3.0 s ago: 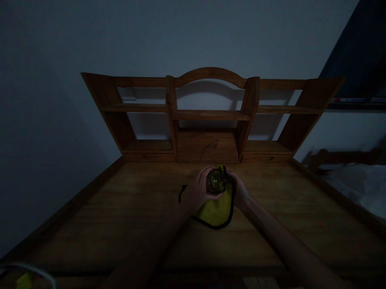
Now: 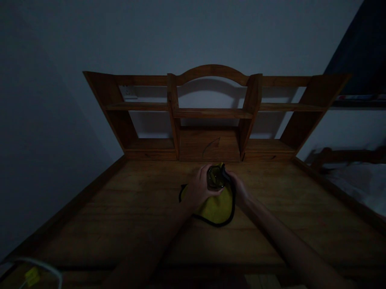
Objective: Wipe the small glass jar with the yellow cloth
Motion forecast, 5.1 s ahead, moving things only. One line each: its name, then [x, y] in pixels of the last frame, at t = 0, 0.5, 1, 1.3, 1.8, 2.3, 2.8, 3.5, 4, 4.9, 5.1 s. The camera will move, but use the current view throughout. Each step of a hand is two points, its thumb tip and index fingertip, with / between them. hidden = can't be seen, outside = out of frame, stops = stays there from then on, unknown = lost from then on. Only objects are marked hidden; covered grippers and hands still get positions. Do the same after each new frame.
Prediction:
left hand: [223, 189]/[213, 165] [223, 190]/[214, 165] [223, 190]/[214, 166] [223, 190]/[214, 166] [223, 190]/[214, 166] [224, 193]/[218, 168] stops
right hand: [225, 170]/[218, 171] [223, 170]/[216, 168] [223, 172]/[218, 172] [223, 171]/[217, 170] [223, 172]/[219, 165] [219, 177]/[216, 171] [218, 178]/[218, 173] [218, 178]/[217, 172] [220, 176]/[217, 171] [220, 177]/[216, 179] [221, 176]/[216, 177]

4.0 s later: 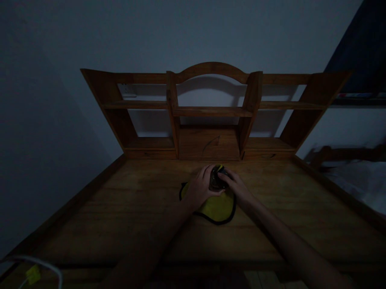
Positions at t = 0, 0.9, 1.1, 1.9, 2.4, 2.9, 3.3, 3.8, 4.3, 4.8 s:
right hand: [220, 175]/[217, 170] [220, 175]/[216, 177] [221, 174]/[215, 175] [224, 169]/[218, 170] [228, 167]/[218, 170] [224, 168]/[216, 171] [224, 169]/[216, 170] stops

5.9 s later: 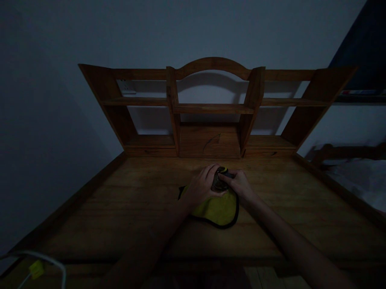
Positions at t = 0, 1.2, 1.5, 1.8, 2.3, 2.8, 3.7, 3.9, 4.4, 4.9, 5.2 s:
small glass jar: [220, 180] [218, 178] [219, 178] [219, 179] [218, 179] [217, 175] [215, 172] [216, 174] [218, 175] [219, 176] [220, 179]
yellow cloth with black trim: [216, 205] [215, 203] [216, 204] [216, 203] [216, 203] [213, 200] [210, 199] [211, 198] [211, 197] [216, 195] [224, 190]
left hand: [225, 191]/[221, 166] [224, 189]/[218, 164] [224, 190]/[219, 165] [225, 190]/[219, 165] [225, 190]/[219, 165] [223, 187]/[215, 161] [223, 183]/[212, 159] [222, 182]/[216, 162] [218, 181]/[221, 165] [222, 186]/[223, 164] [223, 188]/[223, 165]
right hand: [219, 175]/[219, 176] [220, 173]/[216, 172] [220, 174]/[217, 171] [221, 175]/[218, 171] [222, 173]/[217, 173] [225, 167]/[220, 170] [224, 172]/[218, 165] [222, 174]/[218, 166] [220, 174]/[216, 170] [223, 171]/[222, 168] [226, 173]/[226, 167]

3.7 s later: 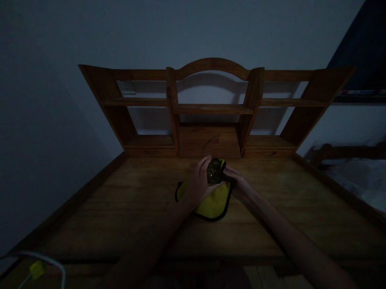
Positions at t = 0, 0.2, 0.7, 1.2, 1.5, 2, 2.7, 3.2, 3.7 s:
small glass jar: [214, 172] [216, 174] [218, 175] [219, 176] [220, 178] [219, 180] [217, 177] stops
yellow cloth with black trim: [210, 198] [210, 198] [211, 197] [216, 195] [224, 190] [223, 192] [220, 193] [217, 193] [216, 192]
left hand: [223, 182]/[212, 159] [221, 182]/[215, 162] [217, 181]/[221, 165] [221, 186]/[222, 164] [222, 188]/[222, 164] [222, 189]/[221, 167] [221, 185]/[216, 163] [220, 186]/[221, 166] [216, 183]/[220, 165]
right hand: [223, 171]/[217, 165] [221, 173]/[217, 166] [220, 174]/[216, 169] [223, 171]/[221, 168] [226, 173]/[225, 167] [223, 174]/[219, 171] [224, 170]/[219, 170] [222, 173]/[219, 169] [224, 171]/[220, 166]

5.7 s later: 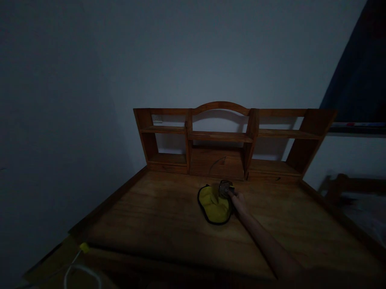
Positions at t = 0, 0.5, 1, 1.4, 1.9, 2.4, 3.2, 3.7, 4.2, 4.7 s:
small glass jar: [225, 189] [229, 186] [224, 190] [219, 193] [213, 190] [214, 190] [215, 195] [214, 197] stops

